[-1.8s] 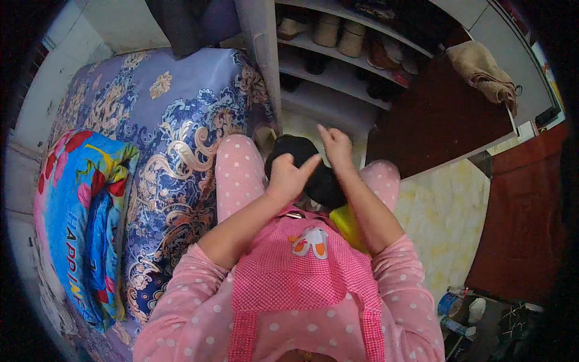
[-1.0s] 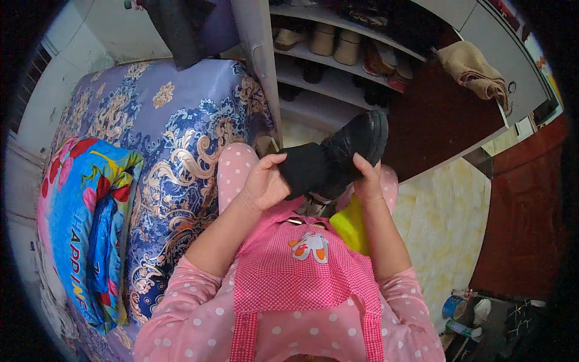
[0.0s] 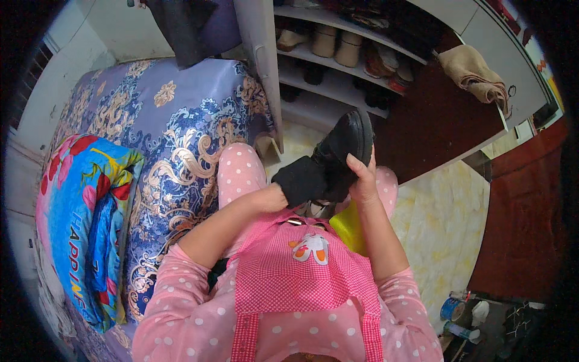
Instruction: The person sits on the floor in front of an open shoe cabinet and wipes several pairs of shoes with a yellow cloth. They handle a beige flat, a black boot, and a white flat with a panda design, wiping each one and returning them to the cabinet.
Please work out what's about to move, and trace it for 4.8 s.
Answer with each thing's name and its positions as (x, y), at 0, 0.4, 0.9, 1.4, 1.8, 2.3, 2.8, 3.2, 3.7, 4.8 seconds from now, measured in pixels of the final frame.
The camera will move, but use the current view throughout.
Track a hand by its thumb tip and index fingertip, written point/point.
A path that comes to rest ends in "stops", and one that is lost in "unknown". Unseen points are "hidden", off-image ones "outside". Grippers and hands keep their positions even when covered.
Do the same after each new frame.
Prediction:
black lace-up boot with knit cuff: (331, 163) (327, 171) (332, 159) (327, 169) (324, 169) (332, 119) (329, 112) (327, 108) (330, 111) (319, 147)
left hand: (300, 197)/(314, 187) (317, 201)/(324, 186) (321, 172)/(328, 164) (330, 194)/(335, 184) (327, 197)/(327, 187) (325, 147)/(327, 136) (320, 131)/(326, 123) (326, 121)/(325, 119) (333, 123)/(333, 119) (320, 169)/(330, 153)
right hand: (350, 158)/(361, 126) (352, 155)/(342, 140) (361, 141)/(349, 127) (355, 143)/(340, 131) (345, 149)/(343, 132) (369, 127)/(354, 119) (254, 184)/(255, 186) (252, 194)/(255, 194) (252, 195)/(258, 194) (348, 238)/(352, 220)

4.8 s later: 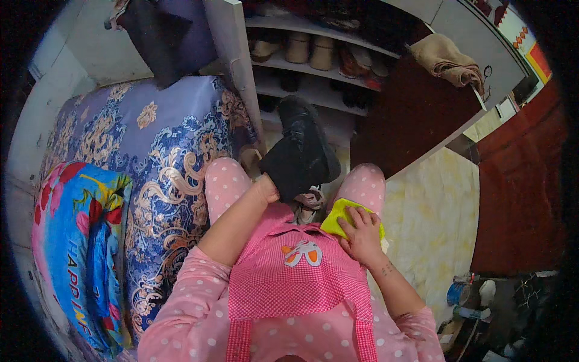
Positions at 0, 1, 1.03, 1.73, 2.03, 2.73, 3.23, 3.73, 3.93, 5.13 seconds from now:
black lace-up boot with knit cuff: (301, 152) (304, 159) (304, 161) (298, 151) (295, 154) (313, 168) (318, 176) (314, 160) (306, 153) (303, 178)
yellow cleaning mitt: (348, 220) (337, 188) (343, 183) (335, 181) (317, 210) (336, 168) (312, 152) (342, 140) (332, 168) (284, 157)
left hand: (305, 173)/(313, 157) (318, 169)/(325, 165) (314, 167)/(324, 164) (300, 151)/(317, 150) (295, 156)/(310, 157) (335, 203)/(332, 189) (317, 219)/(314, 210) (330, 184)/(326, 177) (325, 181)/(325, 169) (324, 179)/(320, 163)
right hand: (342, 239)/(344, 220) (329, 169)/(331, 160) (334, 166)/(336, 157) (347, 189)/(338, 175) (324, 210)/(319, 202) (339, 172)/(339, 154) (322, 157)/(318, 149) (344, 139)/(348, 116) (330, 178)/(334, 148) (298, 164)/(302, 160)

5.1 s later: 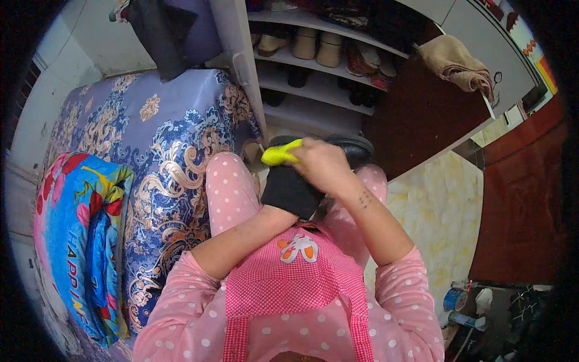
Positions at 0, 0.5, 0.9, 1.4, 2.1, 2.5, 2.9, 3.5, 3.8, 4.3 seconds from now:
black lace-up boot with knit cuff: (303, 176) (306, 155) (307, 158) (305, 153) (314, 125) (324, 123) (325, 108) (330, 99) (330, 97) (335, 96)
yellow cleaning mitt: (286, 154) (341, 215) (335, 237) stops
left hand: (325, 178)/(321, 163) (302, 184)/(305, 173) (308, 185)/(314, 171) (307, 173)/(308, 164) (306, 122)/(308, 121) (312, 123)/(308, 103) (313, 109)/(307, 90) (314, 89)/(303, 78) (318, 86)/(304, 82) (327, 141)/(330, 133)
right hand: (299, 162)/(303, 158) (351, 229)/(350, 216) (338, 248)/(330, 238) (324, 202)/(326, 177) (338, 140)/(331, 140) (342, 143)/(332, 141) (341, 124)/(333, 123) (343, 104)/(338, 104) (341, 94)/(335, 92) (329, 98)/(342, 94)

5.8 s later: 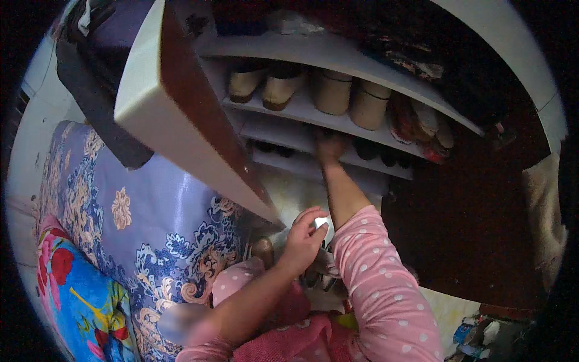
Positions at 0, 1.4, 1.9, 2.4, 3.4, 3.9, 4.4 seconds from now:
pale pink sneaker: (321, 260) (321, 260) (321, 260) (321, 260) (328, 232) stops
left hand: (325, 226)/(327, 214) (321, 210)/(323, 199) (319, 209)/(321, 199) stops
right hand: (313, 126)/(334, 120) (371, 130)/(367, 123) (326, 150)/(327, 139) (322, 173)/(323, 166) (347, 242)/(350, 231) (317, 280)/(316, 277) (317, 276)/(311, 268)

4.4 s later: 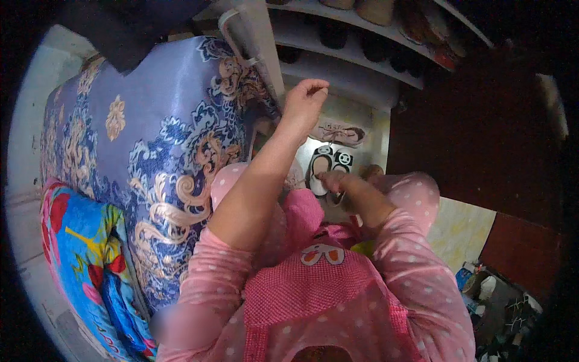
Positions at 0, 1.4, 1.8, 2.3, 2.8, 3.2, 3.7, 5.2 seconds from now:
yellow cleaning mitt: (364, 248) (364, 248) (364, 248) (364, 248) (364, 248) (364, 248) (364, 248) (381, 245)
white flat with black trim and round emblem: (320, 169) (388, 326) (352, 307) (306, 222) (427, 258) (454, 225) (386, 266) (353, 242)
left hand: (325, 91)/(326, 86) (338, 239)/(345, 157) (340, 202)/(328, 157) (327, 216)/(306, 167) (430, 285)/(444, 302) (421, 200)/(459, 196) (374, 182)/(369, 162) (337, 177)/(334, 146)
right hand: (326, 188)/(319, 180) (374, 235)/(368, 235) (378, 234)/(370, 235) (408, 226)/(407, 232) (436, 203)/(429, 179) (428, 215)/(434, 201) (408, 201)/(414, 187) (391, 260)/(387, 246)

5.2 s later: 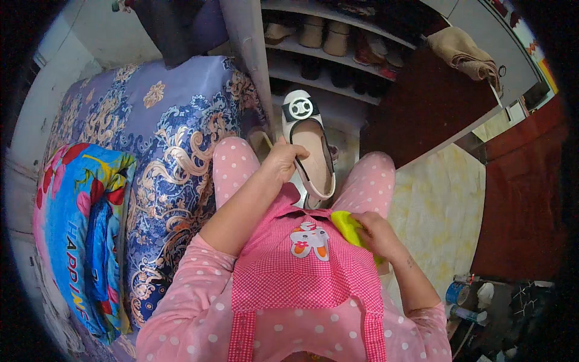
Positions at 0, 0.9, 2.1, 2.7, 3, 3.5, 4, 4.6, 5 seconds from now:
yellow cleaning mitt: (353, 230) (343, 153) (321, 192) (324, 189) (322, 191) (319, 191) (316, 171) (364, 196) (371, 161)
white flat with black trim and round emblem: (308, 145) (331, 168) (324, 171) (322, 167) (319, 167) (319, 170) (315, 162) (314, 147) (310, 147)
left hand: (307, 151)/(305, 132) (323, 168)/(335, 155) (306, 146)/(331, 150) (298, 140)/(327, 145) (299, 141)/(322, 145) (308, 149)/(322, 151) (307, 138)/(310, 138) (301, 122)/(314, 123) (311, 145)/(303, 126)
right hand: (361, 231)/(355, 217) (340, 179)/(336, 154) (325, 181)/(325, 153) (322, 168)/(322, 150) (329, 181)/(323, 167) (320, 177)/(320, 153) (314, 154)/(315, 143) (354, 175)/(345, 177) (374, 151)/(371, 144)

